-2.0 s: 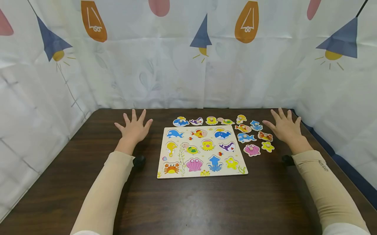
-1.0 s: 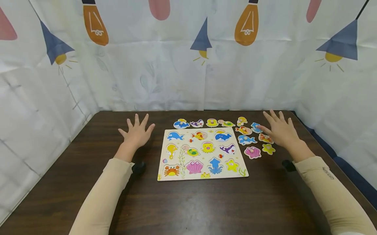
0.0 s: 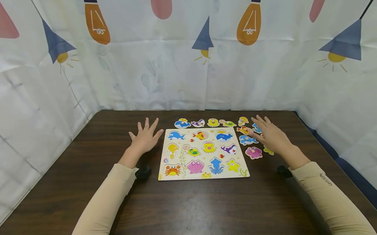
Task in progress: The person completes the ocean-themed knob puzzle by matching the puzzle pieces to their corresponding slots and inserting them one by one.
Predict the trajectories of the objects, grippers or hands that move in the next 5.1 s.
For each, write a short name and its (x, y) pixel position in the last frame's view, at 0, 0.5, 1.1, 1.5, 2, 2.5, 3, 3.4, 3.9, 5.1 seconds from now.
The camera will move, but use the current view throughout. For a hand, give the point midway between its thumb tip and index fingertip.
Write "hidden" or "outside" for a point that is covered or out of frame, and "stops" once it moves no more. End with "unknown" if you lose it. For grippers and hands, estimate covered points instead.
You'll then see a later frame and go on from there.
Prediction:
right hand: (247, 126) (242, 130) (240, 132) (239, 134) (241, 139) (241, 140) (242, 141) (242, 140) (242, 140) (241, 134)

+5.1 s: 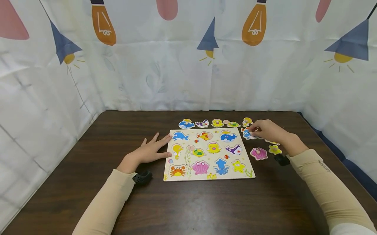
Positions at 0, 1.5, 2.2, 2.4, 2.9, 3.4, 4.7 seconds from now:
blue shark puzzle piece: (250, 134) (220, 131) (200, 132) (195, 132) (187, 133) (181, 135) (180, 137)
right hand: (246, 134) (215, 131) (195, 131) (189, 131) (181, 133) (174, 135) (172, 137)

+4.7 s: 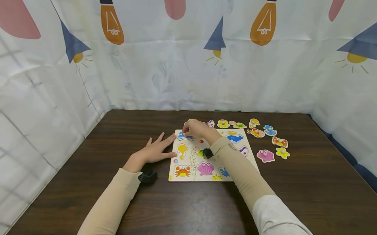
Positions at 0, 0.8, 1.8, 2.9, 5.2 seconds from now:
right hand: (177, 136) (177, 136) (191, 134) (234, 140) (254, 154)

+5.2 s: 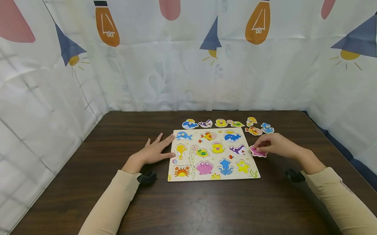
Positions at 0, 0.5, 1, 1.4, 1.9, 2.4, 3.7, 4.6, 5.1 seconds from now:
pink seashell puzzle piece: (259, 151) (247, 151) (233, 153) (222, 156) (212, 161) (205, 167) stops
right hand: (251, 152) (240, 152) (225, 154) (214, 157) (204, 162) (196, 167) (194, 170) (227, 145) (260, 142)

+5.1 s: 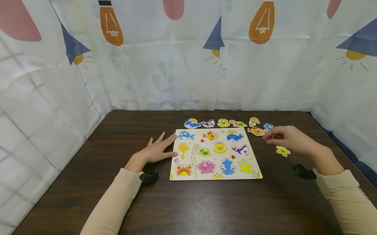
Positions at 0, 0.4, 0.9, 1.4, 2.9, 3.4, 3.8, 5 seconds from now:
yellow starfish puzzle piece: (283, 151) (283, 151) (283, 151) (283, 151) (269, 149) (261, 151) (256, 157) (246, 166)
right hand: (262, 142) (275, 144) (280, 149) (281, 152) (265, 151) (257, 154) (251, 159) (242, 169)

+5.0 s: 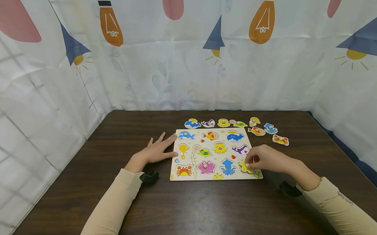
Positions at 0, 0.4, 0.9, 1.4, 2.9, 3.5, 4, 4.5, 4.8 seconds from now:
right hand: (242, 169) (241, 169) (240, 169) (239, 170) (267, 140) (273, 137) (277, 138) stops

